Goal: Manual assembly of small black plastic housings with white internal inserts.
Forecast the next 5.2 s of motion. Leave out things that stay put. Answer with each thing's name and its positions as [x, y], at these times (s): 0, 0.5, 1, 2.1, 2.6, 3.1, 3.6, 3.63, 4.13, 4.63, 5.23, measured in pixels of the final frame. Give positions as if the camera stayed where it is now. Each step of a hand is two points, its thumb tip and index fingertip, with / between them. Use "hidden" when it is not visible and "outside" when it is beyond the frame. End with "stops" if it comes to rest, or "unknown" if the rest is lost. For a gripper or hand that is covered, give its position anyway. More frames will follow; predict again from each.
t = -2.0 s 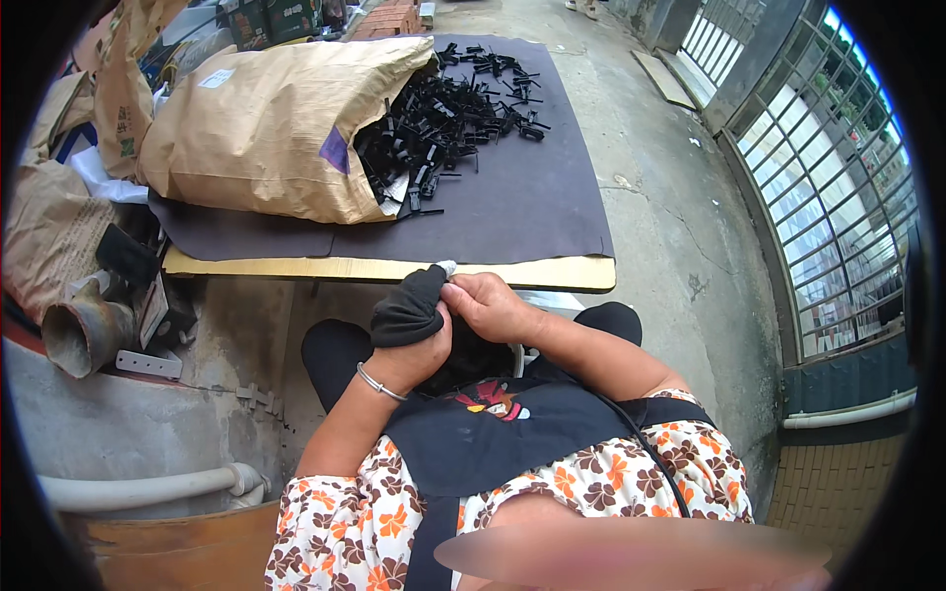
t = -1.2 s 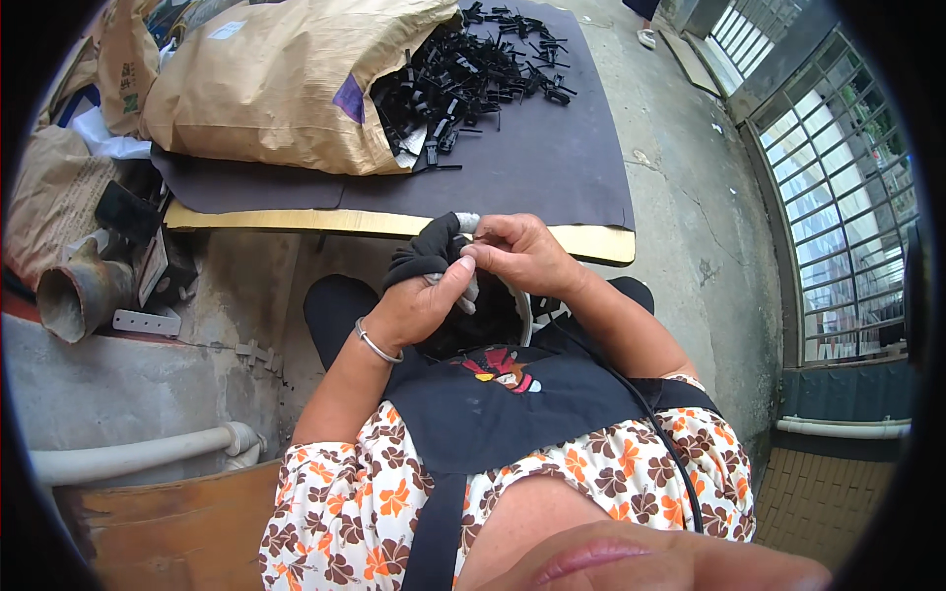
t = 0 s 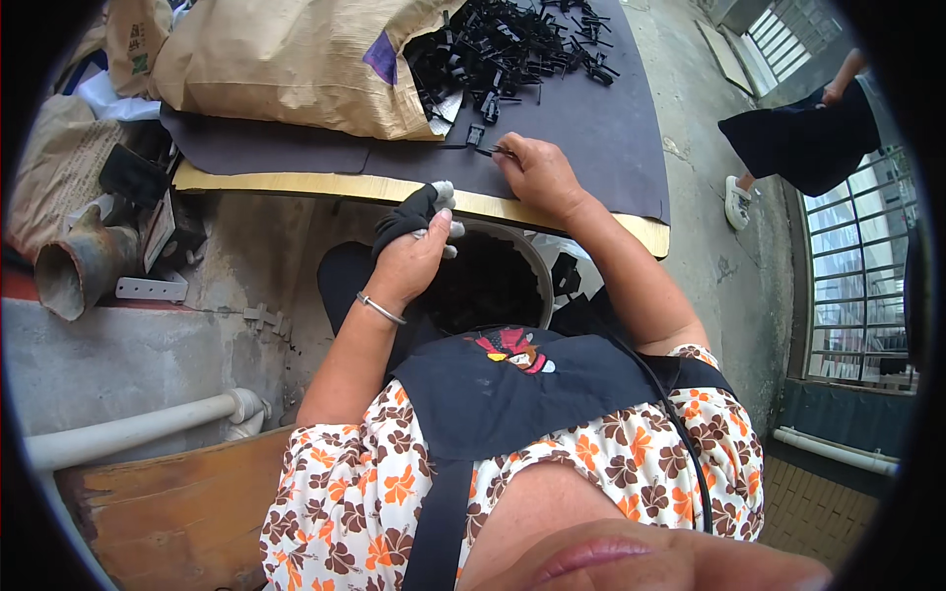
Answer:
thin metal blade tool: [503, 151] [494, 220] [496, 199] [524, 207] hidden hidden hidden hidden hidden hidden hidden
small black plastic housing: [475, 137] [468, 195] [481, 206] [497, 221] [476, 209] hidden hidden hidden hidden hidden hidden
small black plastic housing: hidden hidden hidden hidden hidden [496, 107] [565, 133] [569, 132] [584, 141] [600, 157] [598, 159]
small black plastic housing: hidden hidden hidden hidden hidden [483, 104] [541, 136] [544, 138] [536, 166] stops
left hand: [447, 210]/[451, 191] [470, 200]/[470, 170] [483, 218]/[484, 188] [503, 227]/[508, 197] [482, 224]/[485, 208] [481, 243]/[474, 216] [483, 201]/[479, 169] [485, 201]/[481, 170] [182, 188]/[165, 193] [156, 187]/[162, 209] [144, 187]/[160, 209]
right hand: [494, 157]/[498, 149] [486, 228]/[503, 214] [491, 205]/[504, 214] [504, 224]/[520, 224] [482, 215]/[492, 229] [483, 118]/[510, 106] [560, 145]/[576, 130] [565, 144]/[580, 129] [590, 154]/[598, 152] [602, 171]/[607, 167] [600, 172]/[606, 167]

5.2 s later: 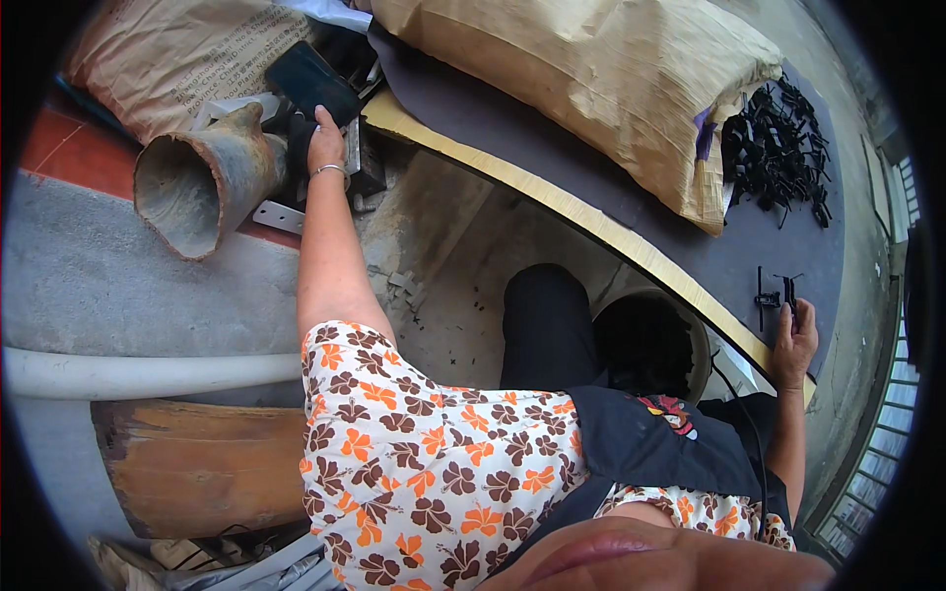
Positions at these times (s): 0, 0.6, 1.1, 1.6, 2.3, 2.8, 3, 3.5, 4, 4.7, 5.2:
small black plastic housing: [789, 293] [788, 294] [787, 293] [793, 285] [732, 358] [733, 366] [711, 342] [707, 347] [703, 322] [701, 344] hidden
small black plastic housing: [767, 300] [767, 300] [767, 300] [767, 300] [767, 300] [767, 300] [767, 300] [767, 300] [767, 300] [767, 300] [735, 310]
left hand: [321, 100]/[329, 130] [311, 97]/[322, 130] [316, 100]/[324, 132] [315, 111]/[305, 126] [716, 390]/[740, 348] [728, 388]/[740, 363] [708, 362]/[720, 334] [707, 361]/[721, 335] [704, 341]/[714, 307] [704, 360]/[713, 342] [721, 334]/[728, 296]
right hand: [786, 306]/[791, 303] [784, 307]/[791, 302] [783, 306]/[791, 302] [790, 301]/[794, 296] [724, 375]/[726, 351] [728, 365]/[742, 367] [730, 356]/[729, 355] [710, 349]/[703, 353] [723, 361]/[724, 351] [710, 353]/[703, 353] [733, 343]/[738, 340]

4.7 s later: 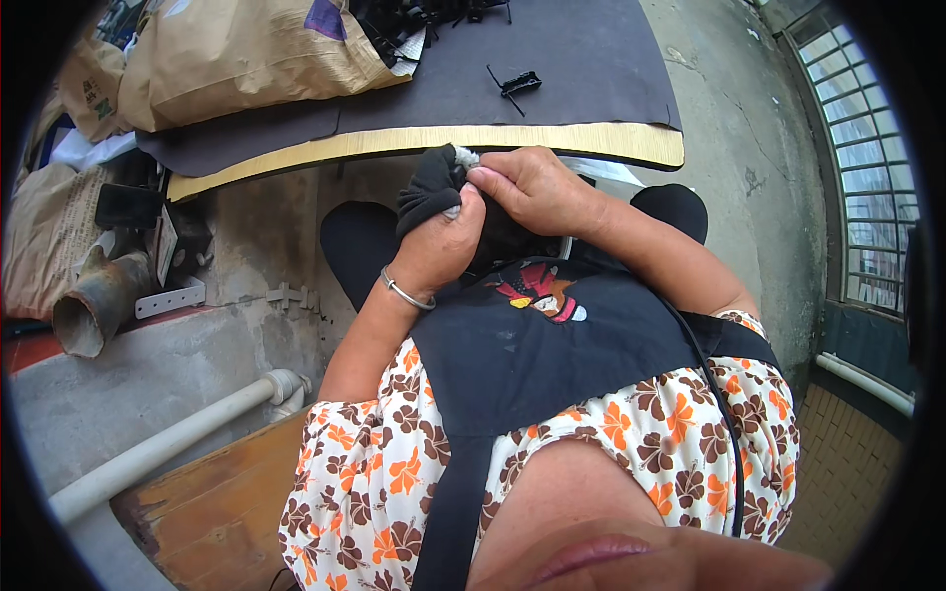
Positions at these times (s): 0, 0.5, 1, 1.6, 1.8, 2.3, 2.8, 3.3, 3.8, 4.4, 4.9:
thin metal blade tool: [490, 169] [495, 166] [508, 136] [487, 140] hidden hidden hidden [494, 156] [501, 166] [519, 141] [533, 122]
small black plastic housing: [519, 84] [465, 121] [494, 153] [479, 151] [476, 159] [470, 158] [469, 161] [458, 149] [461, 140] [488, 150] hidden
left hand: [475, 187]/[478, 166] [472, 153]/[451, 115] [501, 178]/[498, 135] [484, 169]/[479, 131] [478, 174]/[475, 139] [476, 170]/[475, 134] [477, 174]/[472, 139] [469, 163]/[462, 129] [466, 152]/[467, 118] [491, 164]/[499, 150] [484, 170]/[471, 137]
right hand: [475, 177]/[485, 183] [519, 153]/[519, 146] [487, 154]/[510, 165] [483, 152]/[492, 167] [477, 155]/[481, 171] [474, 151]/[475, 170] [475, 157]/[475, 176] [496, 171]/[494, 168] [516, 171]/[512, 163] [499, 150]/[508, 164] [540, 127]/[559, 137]

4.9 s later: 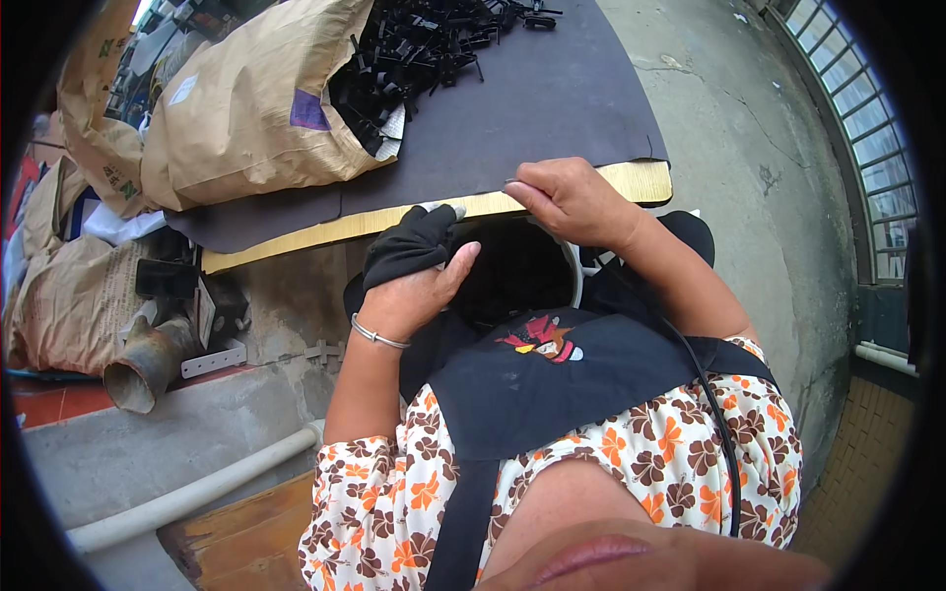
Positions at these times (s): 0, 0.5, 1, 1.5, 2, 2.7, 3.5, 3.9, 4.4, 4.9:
thin metal blade tool: [508, 182] [543, 153] [538, 151] [543, 124] [538, 140] [528, 167] [513, 194] [504, 209] [515, 196] [505, 224]
bunch of black plastic housings: [421, 33] [432, 26] [439, 87] [492, 101] [470, 101] [477, 117] stops
small black plastic housing: hidden hidden hidden [507, 152] [501, 149] [513, 189] [493, 230] [495, 218] [485, 211] [493, 240]
left hand: [467, 240]/[451, 209] outside [459, 56]/[421, 60] [473, 95]/[470, 71] [411, 101]/[415, 84] [503, 210]/[501, 190] [499, 256]/[492, 213] [504, 240]/[495, 203] [494, 224]/[483, 189] [496, 254]/[497, 218]
right hand: [514, 187]/[538, 191] [545, 158]/[564, 161] [541, 156]/[559, 156] [540, 134]/[555, 131] [510, 163]/[527, 143] [525, 181]/[521, 174] [492, 238]/[512, 230] [506, 222]/[521, 227] [506, 216]/[513, 220] [506, 245]/[512, 243]

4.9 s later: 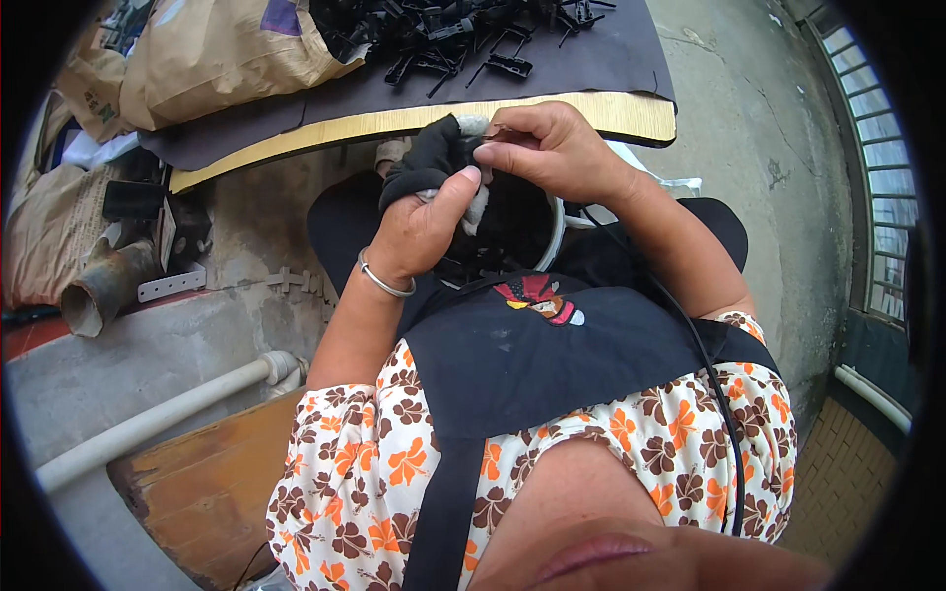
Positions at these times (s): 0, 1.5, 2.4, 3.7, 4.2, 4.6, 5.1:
thin metal blade tool: [485, 137] [513, 83] [487, 113] hidden [482, 93] [485, 108] [489, 131]
small black plastic housing: [508, 66] [504, 125] [476, 125] [463, 128] hidden hidden hidden
small black plastic housing: hidden hidden hidden hidden hidden [484, 50] [435, 110]
left hand: [469, 166]/[476, 129] [504, 141]/[498, 93] [487, 140]/[484, 104] [472, 142]/[478, 121] [449, 160]/[443, 135] [455, 139]/[450, 117] [444, 109]/[442, 83]
right hand: [482, 159]/[490, 160] [497, 106]/[508, 102] [489, 126]/[500, 131] [483, 128]/[495, 133] [455, 100]/[482, 93] [516, 45]/[525, 43] [475, 137]/[493, 129]

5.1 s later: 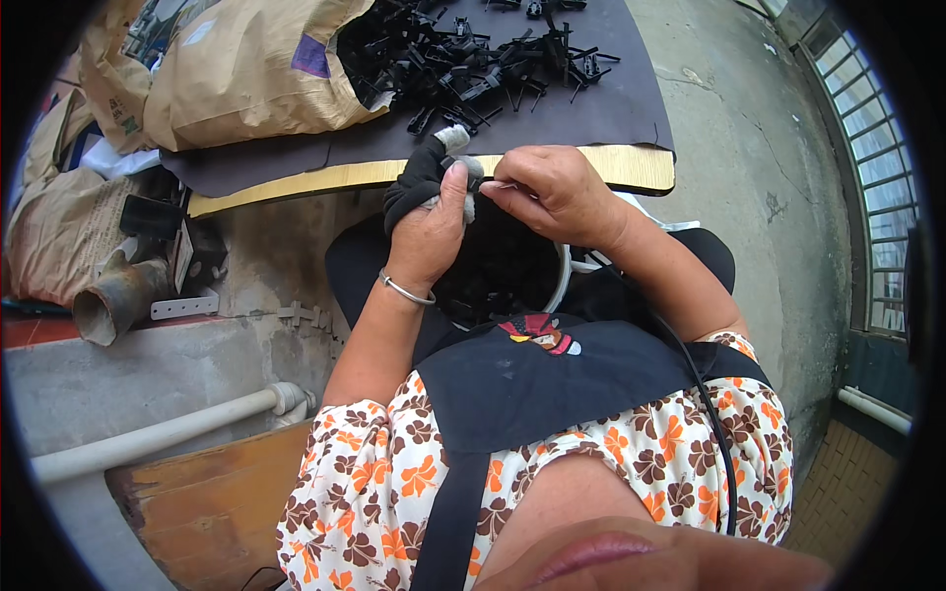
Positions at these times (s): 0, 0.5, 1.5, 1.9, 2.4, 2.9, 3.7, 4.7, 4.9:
thin metal blade tool: [503, 185] [497, 173] [476, 174] [476, 186] [486, 179] [486, 166] [487, 147] [473, 167] hidden
small black plastic housing: [454, 164] [483, 198] [470, 187] [422, 174] [450, 172] [462, 189] hidden hidden hidden
small black plastic housing: hidden hidden hidden hidden hidden hidden [447, 123] [465, 177] [463, 182]
left hand: [462, 164]/[460, 138] [495, 214]/[502, 189] [481, 199]/[473, 154] [442, 185]/[438, 145] [457, 189]/[454, 150] [470, 198]/[478, 188] [422, 176]/[439, 157] [473, 189]/[470, 155] [473, 193]/[468, 159]
right hand: [490, 191]/[506, 183] [476, 186]/[501, 184] [478, 185]/[488, 193] [494, 198]/[493, 186] [492, 191]/[494, 182] [473, 190]/[484, 196] [484, 155]/[478, 146] [474, 178]/[485, 183] [468, 182]/[474, 188]

